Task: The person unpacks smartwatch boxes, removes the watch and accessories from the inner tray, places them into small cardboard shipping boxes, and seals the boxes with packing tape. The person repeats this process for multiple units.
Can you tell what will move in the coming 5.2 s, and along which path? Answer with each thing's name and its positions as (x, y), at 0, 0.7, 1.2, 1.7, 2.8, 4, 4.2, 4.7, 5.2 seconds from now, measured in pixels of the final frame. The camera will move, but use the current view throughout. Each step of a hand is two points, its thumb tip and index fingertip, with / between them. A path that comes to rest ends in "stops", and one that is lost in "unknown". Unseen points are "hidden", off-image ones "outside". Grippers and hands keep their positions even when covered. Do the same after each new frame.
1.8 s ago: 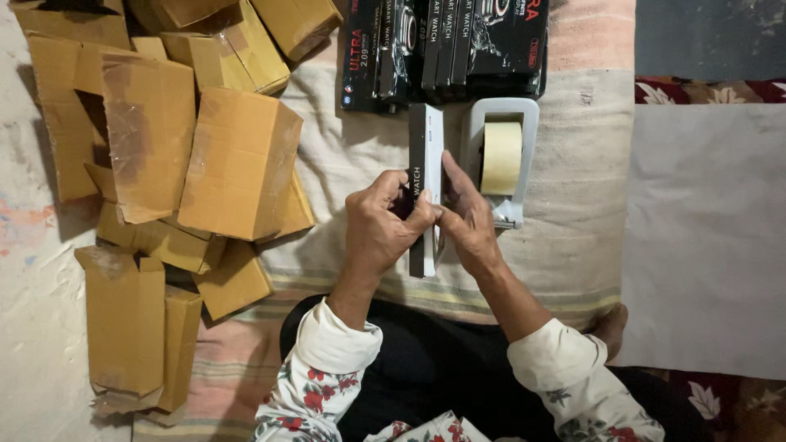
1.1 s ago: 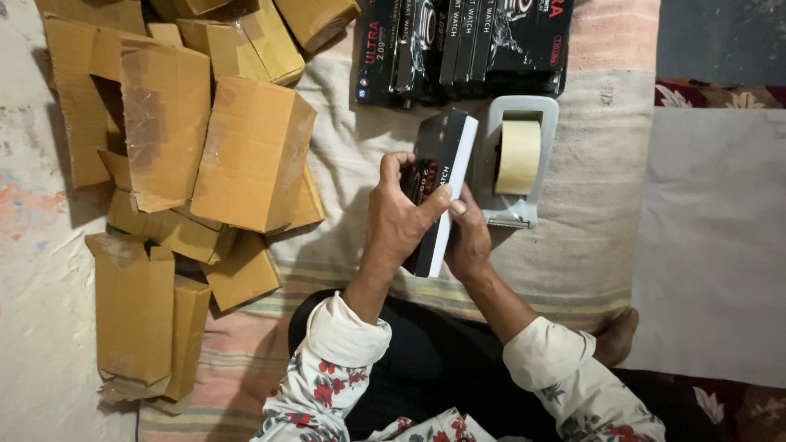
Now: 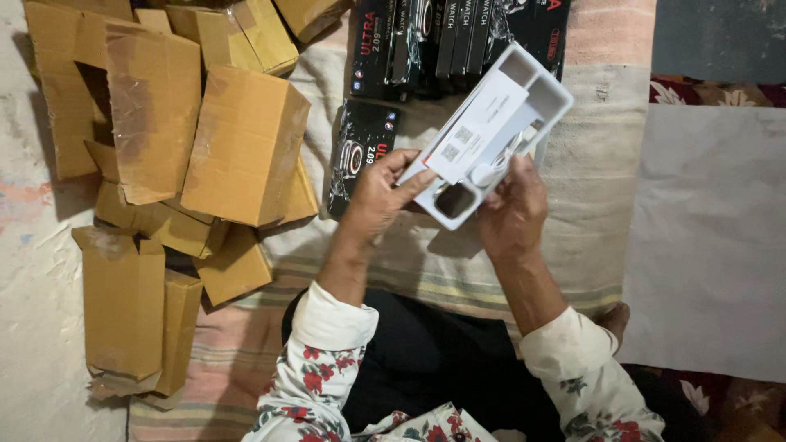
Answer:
white inner box tray: (486, 135) (420, 221) (426, 176) (441, 162) (313, 145) (449, 193) (453, 192) (460, 187) (460, 182)
smartwatch body: (454, 200) hidden hidden hidden hidden (539, 184) (539, 181) (561, 205) (574, 211)
orange watch strap: (420, 209) (439, 225) (418, 205) (397, 187) (397, 187) hidden hidden hidden hidden
white QR code leaflet: (476, 125) (410, 216) (387, 184) (387, 184) (387, 184) hidden hidden hidden hidden
left hand: (432, 172)/(436, 155) (416, 143)/(408, 111) (361, 105)/(378, 107) (357, 105)/(392, 109) (323, 110)/(317, 99) (405, 143)/(476, 136) (415, 142)/(480, 135) (426, 142)/(486, 134) (424, 137)/(488, 133)
right hand: (525, 165)/(492, 150) (474, 222)/(410, 225) (402, 225)/(448, 177) (489, 202)/(431, 188) (417, 123)/(432, 105) (549, 197)/(552, 156) (545, 197)/(555, 153) (598, 183)/(557, 180) (624, 181)/(556, 197)

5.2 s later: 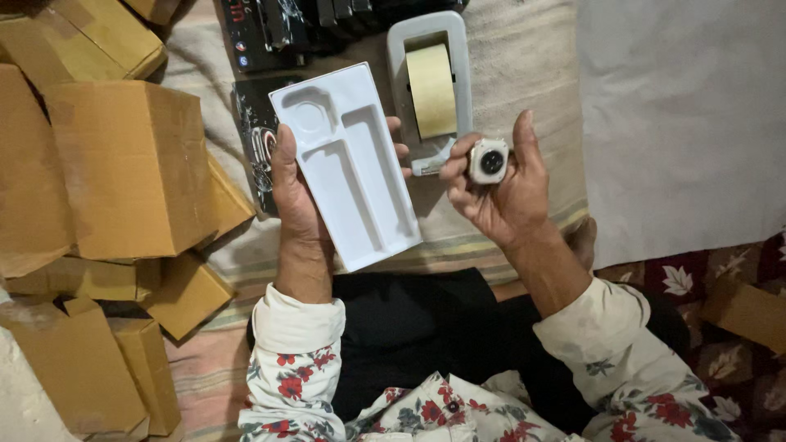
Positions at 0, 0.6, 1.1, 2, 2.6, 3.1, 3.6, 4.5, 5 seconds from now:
white inner box tray: (346, 167) (347, 169) (349, 169) (346, 170) (346, 171) (346, 171) (369, 177) (430, 213) (418, 210)
smartwatch body: (489, 161) (485, 164) (486, 167) (479, 176) (463, 150) (445, 154) (439, 154) (424, 154) (406, 150)
left hand: (278, 133)/(367, 101) (282, 135)/(370, 105) (285, 136)/(370, 106) (281, 138)/(367, 108) (280, 137)/(365, 105) (281, 139)/(368, 108) (315, 134)/(379, 118) (421, 182)/(450, 175) (402, 176)/(431, 157)
right hand: (535, 113)/(464, 151) (528, 115)/(458, 164) (514, 117)/(469, 165) (504, 124)/(452, 167) (456, 170)/(447, 111) (437, 160)/(432, 161) (445, 163)/(439, 149) (433, 148)/(455, 147) (434, 155)/(432, 150)

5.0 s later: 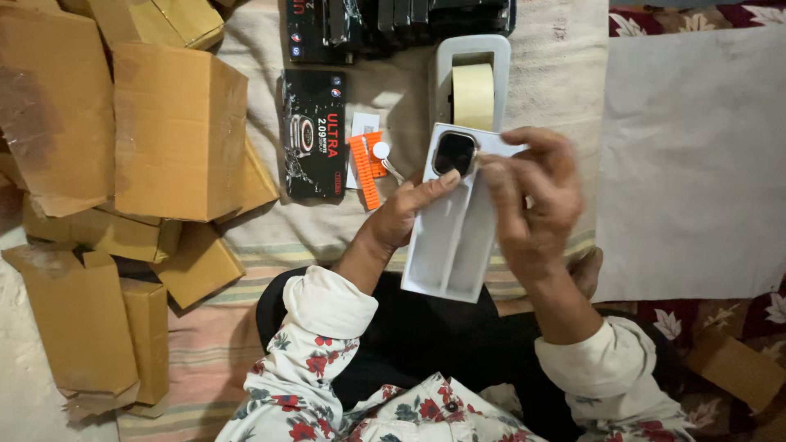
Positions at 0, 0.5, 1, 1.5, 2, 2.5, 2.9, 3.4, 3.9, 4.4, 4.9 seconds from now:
white inner box tray: (457, 212) (275, 110) (265, 115) (325, 125) (285, 119) (206, 128) (224, 130) (221, 130) (286, 125) (373, 133) (375, 133)
smartwatch body: (454, 153) (211, 74) (196, 70) (278, 75) (227, 72) (128, 92) (151, 90) (150, 87) (232, 74) (339, 76) (341, 75)
orange watch strap: (367, 166) (367, 166) (367, 166) (367, 166) (369, 156) (371, 148) (374, 150) (363, 130) (419, 174) (372, 141) (392, 147)
white charging cable: (387, 160) (387, 160) (389, 159) (392, 157) (303, 161) (237, 160) (251, 164) (250, 166) (301, 164) (372, 177) (373, 172)
left hand: (449, 177)/(476, 164) (247, 102)/(277, 64) (229, 115)/(263, 50) (234, 97)/(336, 62) (190, 101)/(292, 56) (88, 124)/(191, 75) (111, 124)/(206, 67) (112, 122)/(209, 66) (191, 101)/(285, 60) (299, 93)/(370, 74) (306, 85)/(361, 66)
right hand: (492, 160)/(489, 155) (416, 205)/(415, 201) (396, 169)/(402, 163) (404, 183)/(408, 167) (374, 169)/(384, 175) (377, 165)/(386, 161) (385, 145)/(400, 141) (374, 152)/(378, 149) (427, 177)/(443, 168) (397, 132)/(404, 123) (413, 137)/(415, 128)

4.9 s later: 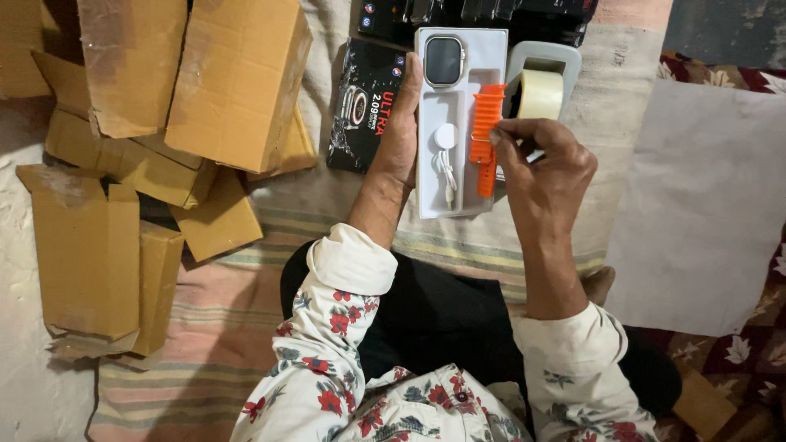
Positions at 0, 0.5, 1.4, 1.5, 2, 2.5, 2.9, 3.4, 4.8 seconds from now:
white inner box tray: (459, 123) (444, 117) (342, 76) (342, 76) (485, 150) (493, 154) (499, 159) (494, 151) (341, 95)
smartwatch body: (443, 60) (424, 54) (300, 10) (296, 7) (476, 88) (485, 93) (490, 98) (478, 92) (284, 32)
orange watch strap: (486, 138) (464, 127) (382, 92) (382, 91) (501, 148) (505, 157) (508, 164) (511, 172) (395, 108)
white charging cable: (446, 160) (435, 156) (355, 126) (354, 124) (466, 188) (472, 189) (479, 194) (478, 187) (388, 190)
white QR code leaflet: hidden hidden (423, 110) (429, 113) (519, 174) (512, 177) (518, 179) (551, 176) (356, 112)
left hand: (410, 61)/(461, 56) (388, 57)/(450, 49) (246, 26)/(355, 2) (247, 23)/(357, 5) (441, 84)/(497, 83) (455, 92)/(499, 90) (457, 96)/(506, 100) (448, 96)/(500, 92) (331, 91)/(358, 34)
right hand: (500, 133)/(506, 125) (474, 144)/(470, 119) (420, 135)/(426, 131) (448, 144)/(448, 142) (530, 182)/(530, 185) (517, 185)/(536, 187) (515, 180)/(517, 170) (566, 173)/(565, 168) (390, 181)/(395, 167)

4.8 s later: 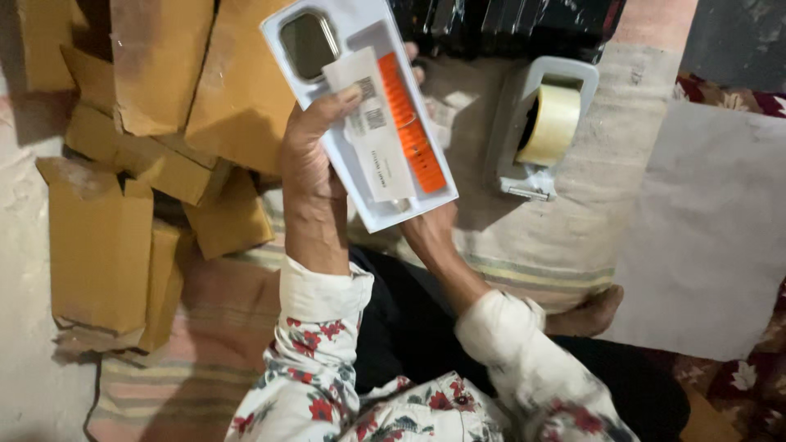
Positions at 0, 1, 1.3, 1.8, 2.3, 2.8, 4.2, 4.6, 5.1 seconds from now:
black smartwatch box lid: hidden (538, 181) (526, 181) (498, 192) (540, 192) (672, 185) (432, 197) (414, 151) (420, 147)
white inner box tray: (359, 108) (468, 182) (472, 180) hidden hidden hidden hidden hidden hidden
smartwatch body: (307, 44) (477, 118) hidden hidden hidden hidden hidden hidden hidden
small cardboard shipping box: (129, 52) (129, 52) (129, 52) (129, 52) (129, 52) (130, 43) (428, 182) (432, 143) (432, 131)
left hand: (350, 105)/(378, 49) (487, 149)/(511, 142) (458, 119)/(531, 124) (465, 104)/(474, 109) (196, 37)/outside (268, 139)/(248, 177) (420, 242)/(430, 237) (412, 221)/(413, 222) (405, 202)/(403, 201)
right hand: (398, 191)/(403, 178) (565, 196)/(550, 175) (543, 199)/(547, 171) (510, 210)/(531, 174) (563, 205)/(545, 189) (671, 211)/(654, 185) (452, 184)/(444, 189) (437, 137)/(449, 119) (426, 185)/(450, 131)

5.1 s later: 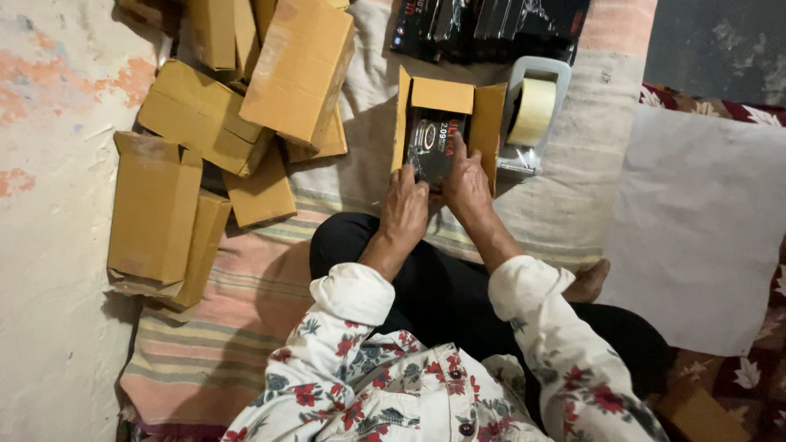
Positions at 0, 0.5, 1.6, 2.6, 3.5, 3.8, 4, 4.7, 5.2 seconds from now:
small cardboard shipping box: (447, 138) (444, 141) (460, 154) stops
strip of clear tape: hidden hidden hidden hidden (522, 184) (516, 195) (513, 198) (502, 213) (493, 216)
left hand: (423, 191)/(421, 191) (427, 192)/(425, 187) (474, 164)/(462, 134) (507, 184)/(507, 136) (500, 174)/(499, 161) (519, 194)/(493, 163) (525, 197)/(496, 160) (521, 197)/(510, 192) (503, 204)/(498, 199)
right hand: (442, 182)/(461, 133) (442, 184)/(450, 180) (465, 206)/(485, 173) (525, 158)/(538, 171) (520, 208)/(527, 202) (514, 211)/(520, 204) (512, 213)/(514, 208) (506, 210)/(503, 216) (497, 218)/(492, 223)

